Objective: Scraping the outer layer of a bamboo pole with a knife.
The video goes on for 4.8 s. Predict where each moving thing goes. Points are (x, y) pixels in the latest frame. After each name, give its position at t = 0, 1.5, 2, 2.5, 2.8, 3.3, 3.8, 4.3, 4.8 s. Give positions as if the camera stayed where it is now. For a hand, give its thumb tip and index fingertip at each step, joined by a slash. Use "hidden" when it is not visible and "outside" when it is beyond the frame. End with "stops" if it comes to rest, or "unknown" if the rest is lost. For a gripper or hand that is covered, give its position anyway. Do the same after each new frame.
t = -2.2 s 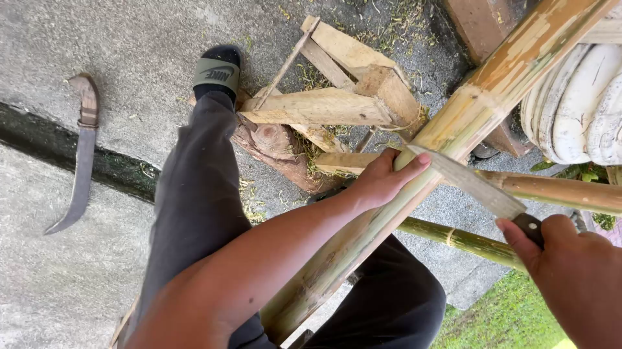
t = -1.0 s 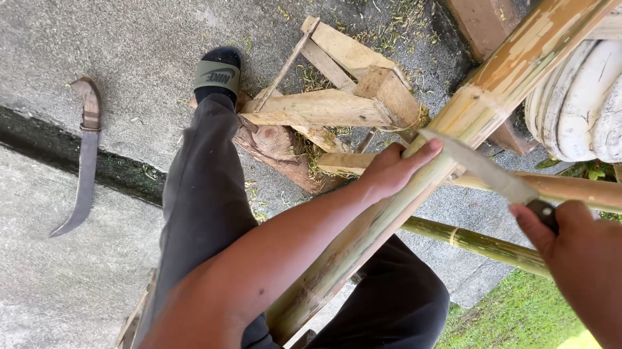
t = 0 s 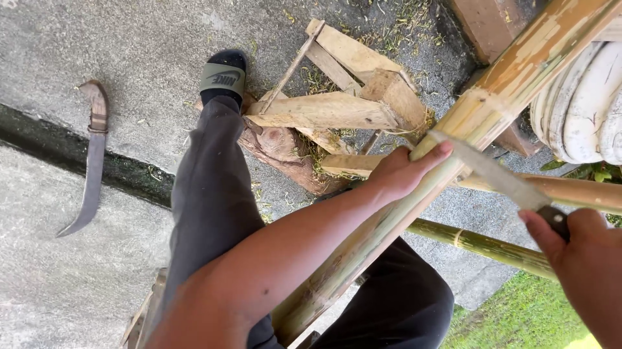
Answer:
straight knife with dark handle: (515, 188) (509, 176) (514, 182) (510, 180) (499, 204) (511, 190) (513, 180) (497, 180) (491, 183)
partly scraped bamboo pole: (420, 188) (416, 185) (418, 187) (415, 187) (409, 191) (409, 186) (413, 184) (408, 180) (411, 178)
left hand: (447, 151)/(422, 169) (444, 136)/(412, 151) (447, 140)/(427, 164) (441, 144)/(428, 174) (436, 162)/(409, 173) (446, 148)/(416, 174) (445, 141)/(422, 180) (436, 139)/(424, 170) (436, 142)/(409, 172)
right hand: (526, 219)/(563, 247) (520, 212)/(564, 239) (524, 216)/(564, 246) (518, 208)/(557, 234) (509, 239)/(556, 266) (516, 226)/(561, 254) (520, 208)/(561, 237) (511, 213)/(550, 238) (500, 219)/(539, 242)

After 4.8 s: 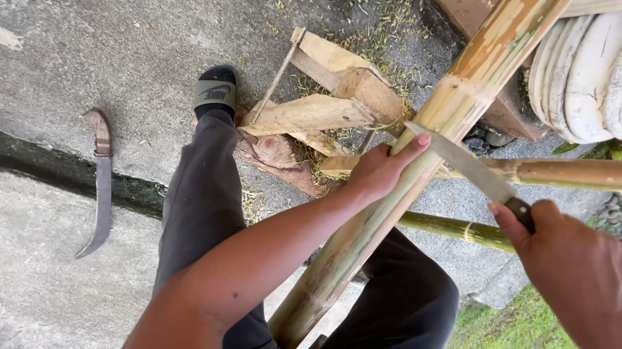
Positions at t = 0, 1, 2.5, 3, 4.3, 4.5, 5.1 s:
straight knife with dark handle: (486, 180) (469, 194) (478, 190) (492, 163) (475, 190) (488, 164) (477, 195)
left hand: (424, 144)/(405, 174) (411, 159)/(399, 174) (421, 155)/(401, 189) (433, 129)/(413, 175) (418, 157)/(402, 183) (426, 130)/(412, 165) (424, 155)/(402, 177)
right hand: (497, 217)/(540, 240) (485, 227)/(530, 246) (489, 227)/(531, 247) (505, 194)/(539, 221) (490, 231)/(533, 252) (499, 204)/(544, 231) (489, 231)/(534, 260)

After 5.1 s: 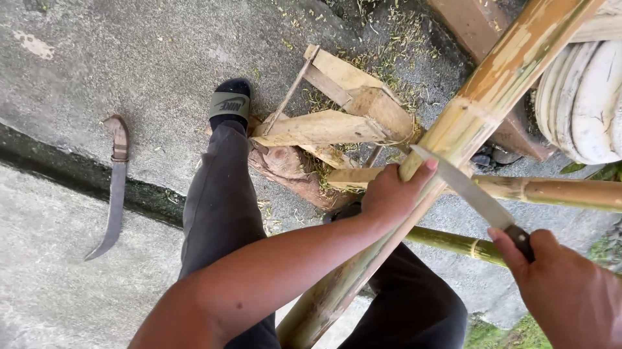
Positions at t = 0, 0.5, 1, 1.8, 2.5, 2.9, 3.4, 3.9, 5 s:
straight knife with dark handle: (484, 204) (487, 197) (488, 181) (500, 152) (520, 140) (513, 152) (511, 165) (601, 137) (483, 167)
partly scraped bamboo pole: (410, 197) (412, 193) (413, 189) (413, 189) (415, 188) (405, 195) (408, 197) (407, 196) (446, 193)
left hand: (433, 164)/(410, 185) (432, 158)/(413, 183) (431, 148)/(412, 180) (437, 119)/(417, 168) (452, 199)/(410, 177) (446, 189)/(418, 173) (447, 188)/(415, 174) (437, 192)/(408, 156) (469, 161)/(521, 149)
right hand: (496, 239)/(541, 268) (495, 230)/(541, 256) (501, 215)/(539, 238) (510, 179)/(544, 200) (519, 181)/(552, 205) (525, 192)/(550, 206) (533, 193)/(561, 208) (578, 200)/(565, 218) (452, 185)/(449, 186)

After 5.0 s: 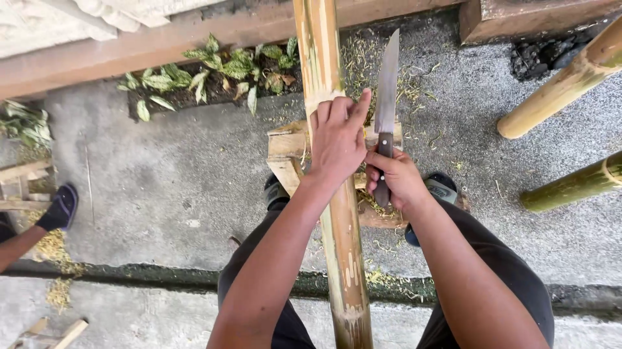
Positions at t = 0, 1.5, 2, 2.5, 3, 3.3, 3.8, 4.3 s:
straight knife with dark handle: (385, 120) (369, 134) (412, 108) (394, 143) (371, 294) (377, 287) stops
partly scraped bamboo pole: (332, 170) (340, 159) (342, 187) (347, 188) (340, 215) stops
left hand: (353, 131)/(367, 92) (363, 112)/(361, 108) (380, 164)/(372, 163) (334, 224)/(333, 207) (315, 275)/(309, 284) (338, 244)/(334, 236) (336, 245)/(332, 235) (338, 254)/(334, 247)
right hand: (365, 155)/(370, 156) (372, 159)/(391, 163) (401, 133)/(405, 138) (397, 168)/(400, 172) (360, 299)/(398, 291) (360, 301)/(400, 294) (357, 296)/(395, 290) (359, 295)/(397, 290)

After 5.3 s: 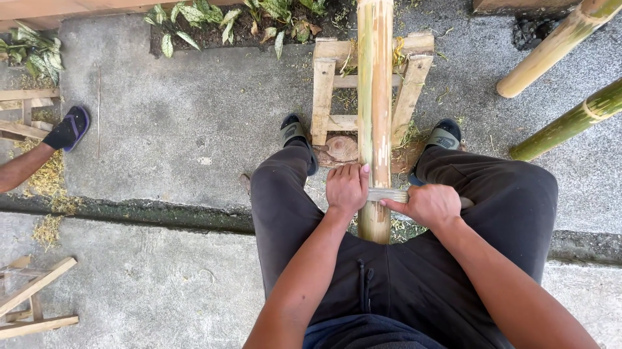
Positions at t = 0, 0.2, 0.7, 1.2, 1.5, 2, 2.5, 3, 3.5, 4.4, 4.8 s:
straight knife with dark handle: (399, 196) (398, 196) (399, 196) (401, 194) (401, 187) (401, 186) (404, 181) (405, 180) (404, 175) (398, 128) (399, 94)
left hand: (366, 166)/(360, 174) (365, 166)/(359, 175) (367, 168)/(361, 171) (369, 168)/(362, 172) (367, 161)/(362, 172) (367, 157)/(361, 170) (366, 151)/(362, 166) (368, 149)/(363, 151) (368, 146)/(364, 155) (364, 96)/(358, 112) (363, 58)/(358, 64)
right hand: (382, 206)/(419, 208) (382, 205)/(419, 208) (383, 205)/(420, 205) (384, 204)/(421, 206) (384, 198)/(419, 199) (383, 197)/(420, 198) (385, 189)/(421, 191) (385, 188)/(424, 192) (385, 185)/(422, 187) (378, 137)/(414, 142) (376, 100)/(415, 109)

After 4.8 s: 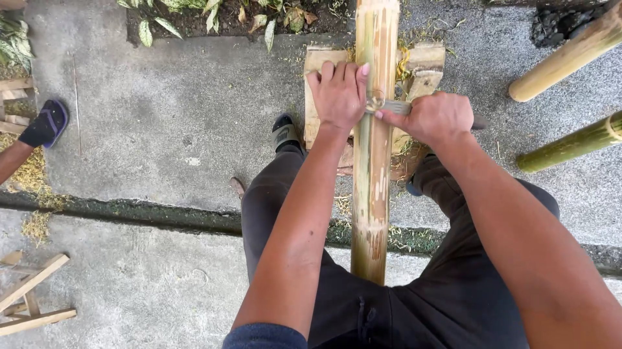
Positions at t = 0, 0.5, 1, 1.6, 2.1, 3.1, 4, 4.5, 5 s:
straight knife with dark handle: (404, 109) (415, 43) (410, 43) (425, 174) (395, 216) stops
right hand: (378, 116)/(421, 124) (387, 53)/(431, 55) (387, 49)/(425, 66) (405, 184)/(411, 199) (375, 221)/(413, 224) (374, 229)/(413, 228) (375, 228)/(413, 229) (376, 225)/(414, 226) (376, 223)/(414, 224)

